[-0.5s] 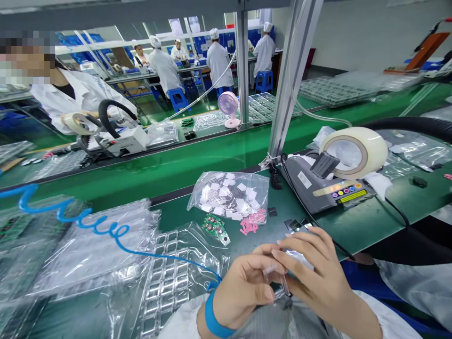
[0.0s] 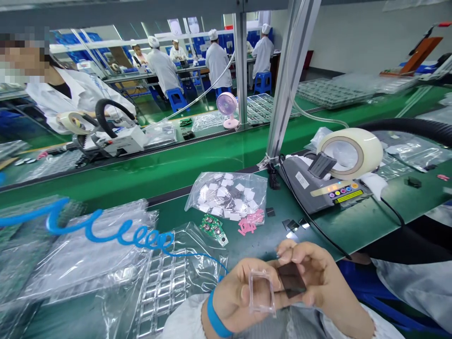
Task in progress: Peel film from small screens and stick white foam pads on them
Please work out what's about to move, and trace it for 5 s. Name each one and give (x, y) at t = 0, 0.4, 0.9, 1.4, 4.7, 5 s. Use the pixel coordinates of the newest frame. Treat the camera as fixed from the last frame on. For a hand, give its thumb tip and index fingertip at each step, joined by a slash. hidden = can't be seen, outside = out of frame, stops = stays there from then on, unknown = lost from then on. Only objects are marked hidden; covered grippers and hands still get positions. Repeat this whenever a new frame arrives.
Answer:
clear plastic screen frame: (261, 292) (277, 315) (289, 320) (288, 312) hidden hidden
left hand: (252, 296)/(281, 286) outside/(290, 302) outside/(305, 306) outside/(300, 299) unknown
right hand: (307, 310)/(296, 266) (300, 270)/(302, 271) (298, 264)/(302, 276) (296, 262)/(295, 274) unknown

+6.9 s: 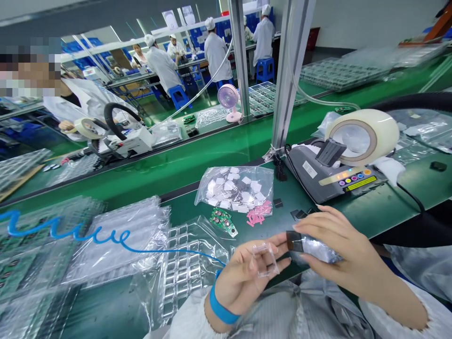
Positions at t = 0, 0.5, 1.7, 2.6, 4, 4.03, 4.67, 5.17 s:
clear plastic screen frame: (265, 260) (264, 252) (230, 239) (261, 257) (252, 262) (252, 263) (255, 265) (259, 267)
small dark screen: (295, 241) (277, 248) (231, 239) (262, 257) (253, 262) (253, 263) (256, 265) (259, 268)
white square pad: hidden hidden hidden hidden (256, 190) (256, 191) (278, 246) (271, 261)
left hand: (259, 262)/(278, 254) (277, 261)/(260, 244) (228, 244)/(232, 227) (258, 264)/(269, 245) (247, 261)/(256, 251) (247, 263)/(256, 252) (249, 273)/(268, 258) (252, 274)/(268, 259)
right hand: (303, 248)/(296, 234) (287, 266)/(288, 247) (264, 226)/(264, 230) (277, 234)/(280, 246) (257, 197)/(260, 193) (257, 198)/(260, 194) (273, 235)/(270, 229) (272, 245)/(265, 251)

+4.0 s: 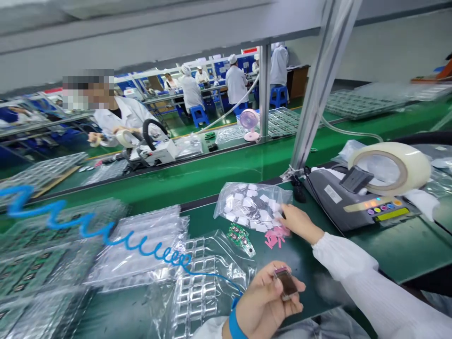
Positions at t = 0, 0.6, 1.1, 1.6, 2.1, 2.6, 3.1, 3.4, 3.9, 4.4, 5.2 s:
clear plastic screen frame: (285, 283) (290, 286) (297, 287) (288, 260) (309, 272) (306, 274) (308, 282) (309, 285) (346, 298) (387, 314) (334, 265)
small dark screen: (287, 283) (291, 286) (297, 288) (288, 260) (309, 273) (307, 275) hidden hidden hidden hidden (334, 265)
pink connector strip: (281, 270) (286, 274) (293, 274) (283, 250) (305, 260) (304, 262) hidden hidden hidden hidden hidden
white square pad: (277, 209) (305, 270) (309, 284) (301, 253) (324, 268) (334, 239) (314, 282) (314, 285) (319, 287) (381, 328) (336, 277)
left hand: (282, 282)/(288, 272) (286, 293)/(301, 281) (293, 293)/(305, 281) (281, 260)/(298, 255) (299, 267)/(322, 267) (296, 264)/(318, 273) (296, 263)/(319, 291) (305, 280)/(317, 285) (323, 284)/(330, 296) (366, 309)/(368, 297) (335, 263)/(329, 264)
right hand: (278, 217)/(280, 213) (300, 258)/(295, 251) (307, 267)/(300, 271) (337, 269)/(336, 278) (330, 261)/(309, 253) (342, 243)/(328, 227) (331, 297)/(319, 287) (323, 313)/(312, 293) (327, 308)/(318, 297) outside/(360, 304) (398, 220)/(393, 230)

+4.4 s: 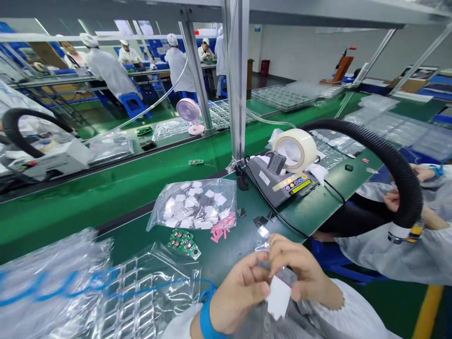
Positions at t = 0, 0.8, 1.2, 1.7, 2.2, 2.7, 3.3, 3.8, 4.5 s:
clear plastic screen frame: (284, 282) (251, 252) (240, 261) (230, 267) (139, 299) (115, 286) (154, 283) hidden hidden
small dark screen: hidden (251, 252) (240, 261) (230, 267) (139, 299) hidden hidden hidden hidden
white square pad: (279, 298) (252, 264) (241, 275) (230, 282) hidden hidden (154, 280) hidden hidden
green circuit board: (191, 249) (191, 249) (191, 249) (191, 249) (191, 249) (189, 253) (214, 235) (170, 313) (177, 318)
left hand: (268, 287)/(277, 270) (250, 251)/(250, 252) (236, 261)/(237, 268) (222, 266)/(224, 278) (129, 306)/(136, 306) (103, 297)/(115, 285) (149, 294)/(125, 261) (193, 310)/(148, 267) (215, 338)/(179, 262)
right hand: (293, 304)/(269, 281) (303, 194)/(301, 203) (260, 271)/(265, 283) (237, 257)/(247, 265) (202, 245)/(191, 248) (199, 250)/(189, 252) (219, 244)/(217, 233) (200, 303)/(186, 303) (202, 316)/(202, 315)

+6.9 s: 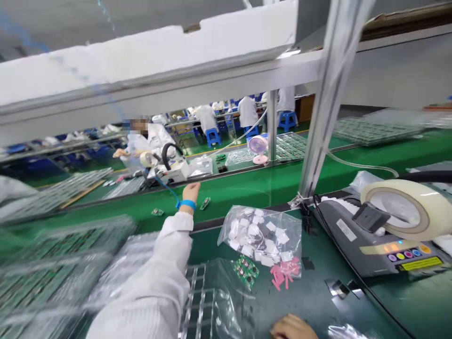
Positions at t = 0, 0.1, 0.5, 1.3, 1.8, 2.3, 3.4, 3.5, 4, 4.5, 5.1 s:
clear plastic screen frame: hidden hidden hidden (212, 278) (324, 336) (334, 324) outside outside hidden hidden outside
left hand: (207, 183)/(204, 182) (207, 194)/(206, 193) (219, 305)/(219, 307) (216, 281)/(216, 281) (336, 333)/(330, 322) (337, 318)/(327, 301) outside outside unknown

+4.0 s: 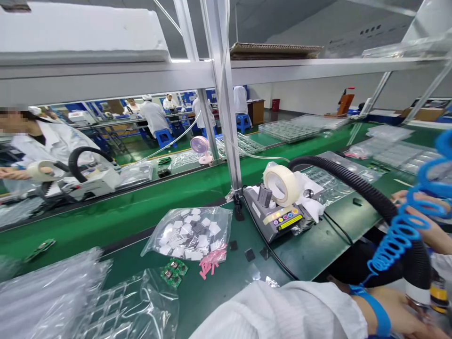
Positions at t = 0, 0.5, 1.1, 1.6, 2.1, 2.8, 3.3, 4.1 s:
clear plastic screen frame: hidden hidden outside outside outside outside (167, 305) outside
small dark screen: hidden (415, 312) (256, 312) (177, 320) (177, 321) (183, 314) (181, 290) (196, 310)
left hand: outside/(433, 329) (367, 284)/(359, 276) outside/(250, 337) outside outside outside (158, 306)/(182, 298) outside/(189, 333)

